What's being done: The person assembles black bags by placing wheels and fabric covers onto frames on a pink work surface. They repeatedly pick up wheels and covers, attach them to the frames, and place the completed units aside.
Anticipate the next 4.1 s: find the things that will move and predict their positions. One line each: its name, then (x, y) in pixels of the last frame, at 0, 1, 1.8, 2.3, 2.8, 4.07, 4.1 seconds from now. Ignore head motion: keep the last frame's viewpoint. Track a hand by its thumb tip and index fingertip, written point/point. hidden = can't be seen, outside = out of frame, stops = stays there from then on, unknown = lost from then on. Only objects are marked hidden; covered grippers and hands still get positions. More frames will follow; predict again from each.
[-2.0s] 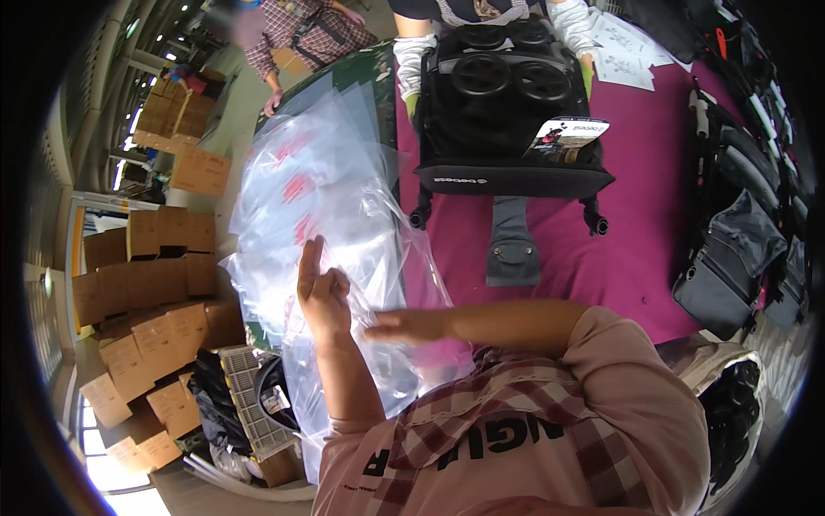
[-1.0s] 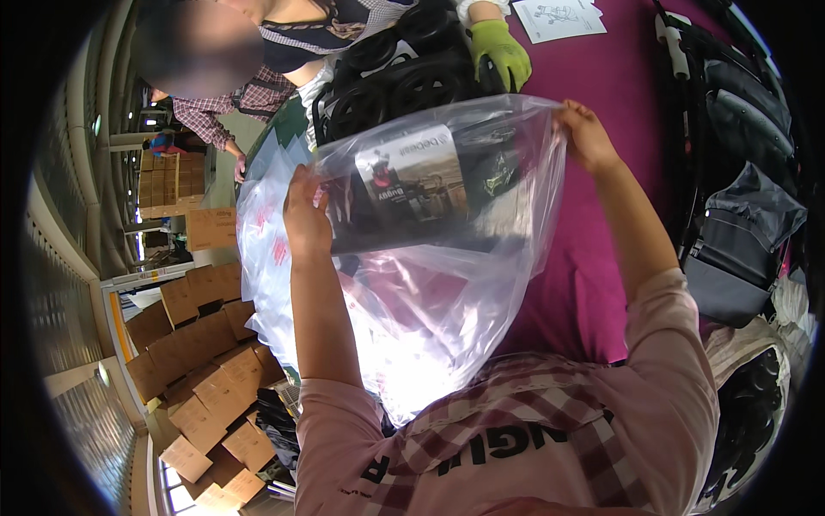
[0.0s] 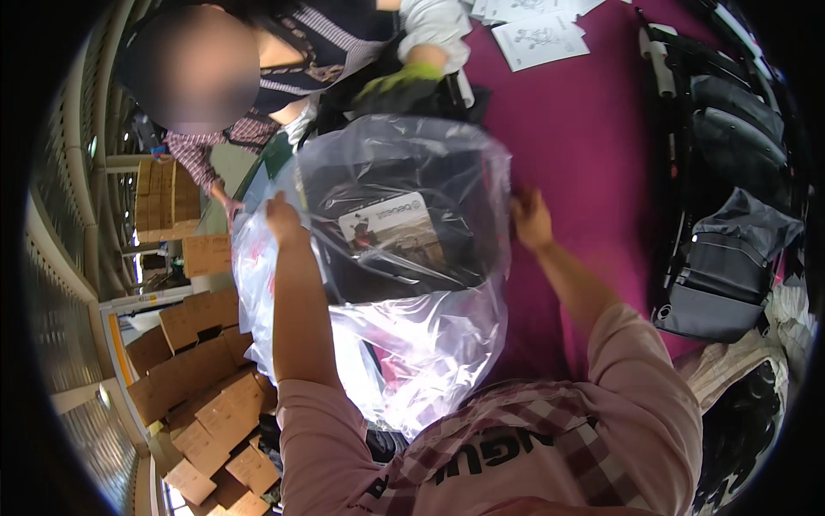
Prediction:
clear plastic bag: (406, 264) (365, 238) stops
black folded stroller frame: (722, 200) (722, 200) (721, 193) (703, 203) (597, 276) (538, 331) (536, 336)
left hand: (277, 196)/(279, 192) (470, 345)/(471, 325) (648, 256)/(621, 230) (611, 261)/(612, 263) (486, 340)/(487, 339) (446, 391)/(463, 387) (446, 397)/(462, 392)
right hand: (514, 202)/(524, 190) (551, 377)/(553, 373) (761, 269)/(770, 266) (719, 300)/(738, 291) (618, 380)/(641, 366) (601, 413)/(589, 405) (603, 418)/(589, 406)

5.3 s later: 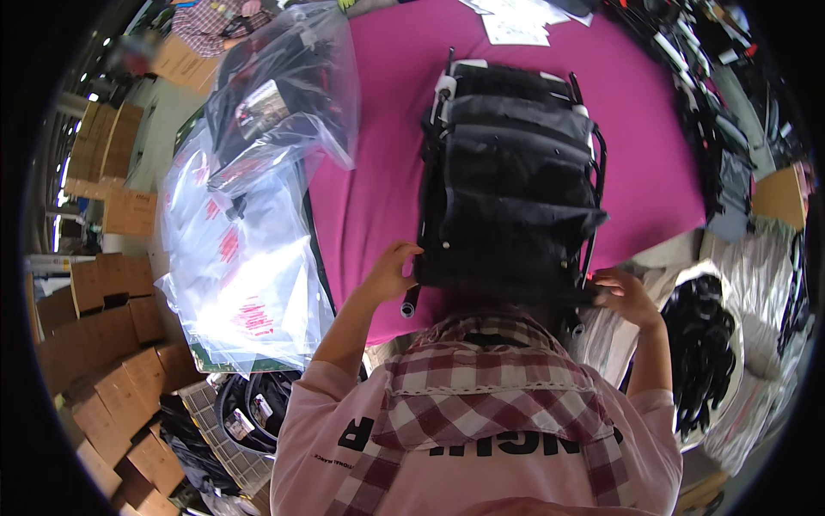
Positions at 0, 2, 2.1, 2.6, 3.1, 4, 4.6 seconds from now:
black folded stroller frame: (509, 187) (380, 154) stops
black fabric canopy with tag: hidden (342, 398) (339, 396) (346, 385) (318, 407) (250, 233) (415, 230)
left hand: (422, 276)/(422, 250) (358, 391)/(351, 395) (352, 387)/(342, 396) (353, 388)/(350, 389) (328, 404)/(330, 404) (217, 402)/(158, 335) (319, 257)/(319, 231)
right hand: (594, 300)/(598, 276) (362, 298)/(323, 298) (361, 298)/(323, 298) (358, 298)/(318, 298) (361, 295)/(323, 288) (475, 152)/(420, 152) (613, 203)/(587, 181)

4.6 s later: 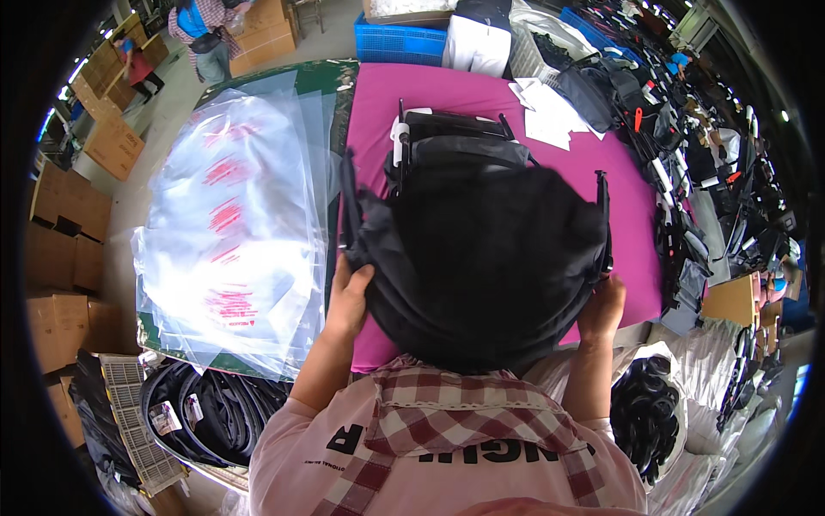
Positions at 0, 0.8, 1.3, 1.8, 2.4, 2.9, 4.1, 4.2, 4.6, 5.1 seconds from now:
black folded stroller frame: (458, 148) (458, 148) (486, 192) (474, 210) (498, 218) (477, 183) stops
black fabric canopy with tag: (477, 264) (474, 244) (483, 250) (475, 246) (480, 209) stops
black double wheel assembly: hidden hidden hidden hidden hidden hidden (577, 327) (562, 319) (492, 283) (476, 144)
black double wheel assembly: hidden hidden hidden hidden hidden hidden (638, 366) (630, 355) (592, 291) (527, 150)
left hand: (369, 265)/(367, 242) (433, 206)/(432, 211) (440, 223)/(419, 225) (422, 230)/(409, 213) (537, 317)/(552, 306) (595, 340)/(603, 331) (549, 351)/(557, 300) (537, 348)/(540, 284) (457, 273)/(460, 254) (449, 171)/(440, 163)
right hand: (617, 275)/(599, 258) (520, 216)/(519, 198) (529, 217)/(530, 205) (546, 239)/(551, 229) (579, 420)/(589, 424) (594, 416)/(605, 413) (631, 339)/(619, 332) (611, 334)/(597, 317) (584, 273)/(570, 261) (529, 177)/(532, 167)

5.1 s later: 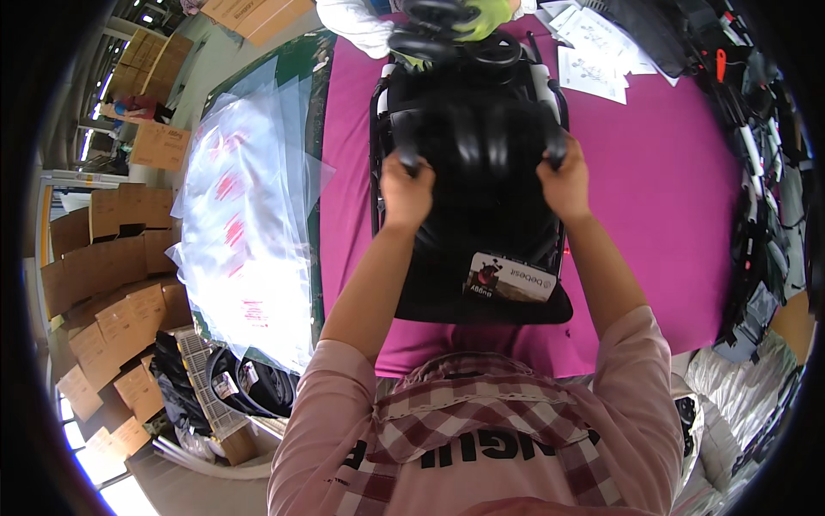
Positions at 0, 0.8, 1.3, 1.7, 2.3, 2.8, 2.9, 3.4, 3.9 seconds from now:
black double wheel assembly: (526, 135) (507, 137) stops
clear plastic bag: (245, 226) (245, 226) (245, 226) (240, 252) (220, 281) (274, 301) (275, 303) (275, 308) (267, 301)
left hand: (423, 170)/(414, 158) (355, 245)/(344, 225) (374, 294)/(353, 262) (315, 297)/(299, 283) (299, 270)/(299, 270) (384, 349)/(381, 333) (386, 352)/(383, 348) (402, 339)/(394, 335) (389, 325)/(371, 299)
right hand: (545, 165)/(550, 150) (595, 236)/(597, 213) (495, 362)/(496, 356) (482, 351)/(487, 347) (449, 340)/(453, 332) (413, 298)/(412, 299) (416, 288)/(413, 292) (405, 328)/(410, 332) (399, 329)/(406, 335)

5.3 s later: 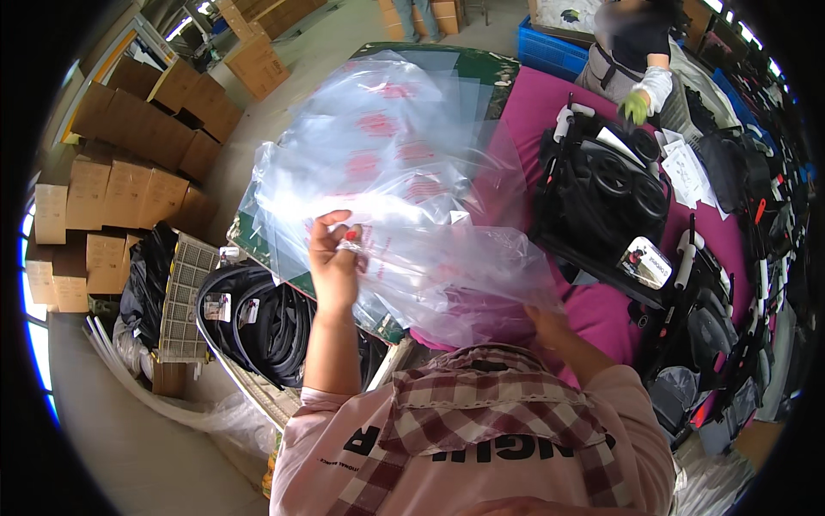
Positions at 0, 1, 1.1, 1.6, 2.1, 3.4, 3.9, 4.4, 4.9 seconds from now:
clear plastic bag: (425, 239) (391, 249) (375, 253) (162, 250) (306, 237) (487, 249) (460, 259) (440, 258) (438, 265)
left hand: (357, 232)/(349, 217) (389, 328)/(397, 310) (379, 330)/(383, 313) (242, 340)/(240, 336) (358, 247)/(357, 220) (455, 206)/(442, 164) (373, 282)/(372, 245) (352, 249)/(345, 189) (471, 222)/(467, 189)
right hand: (534, 331)/(529, 303) (518, 236)/(520, 230) (495, 236)/(503, 234) (309, 256)/(288, 244) (373, 261)/(374, 250) (504, 334)/(508, 326) (447, 238)/(434, 218) (450, 185)/(449, 162) (473, 356)/(476, 354)

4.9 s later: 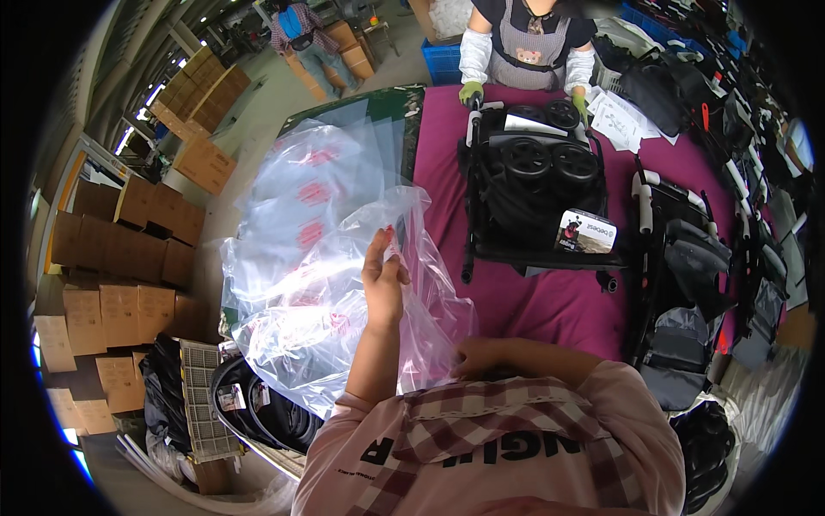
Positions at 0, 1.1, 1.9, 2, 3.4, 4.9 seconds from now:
clear plastic bag: (367, 310) (362, 307) (588, 154) (581, 159) (574, 166) (574, 166)
black folded stroller frame: (677, 284) (677, 284) (677, 284) (677, 284) (677, 284) (636, 286)
left hand: (395, 261)/(385, 233) (307, 273)/(293, 251) (471, 124)/(455, 117) (470, 122)/(454, 117) (556, 229)/(561, 218) (571, 287)/(555, 282)
right hand: (453, 377)/(458, 373) (445, 301)/(441, 312) (593, 210)/(591, 210) (593, 192)/(590, 195) (565, 332)/(567, 332) (646, 361)/(653, 357)

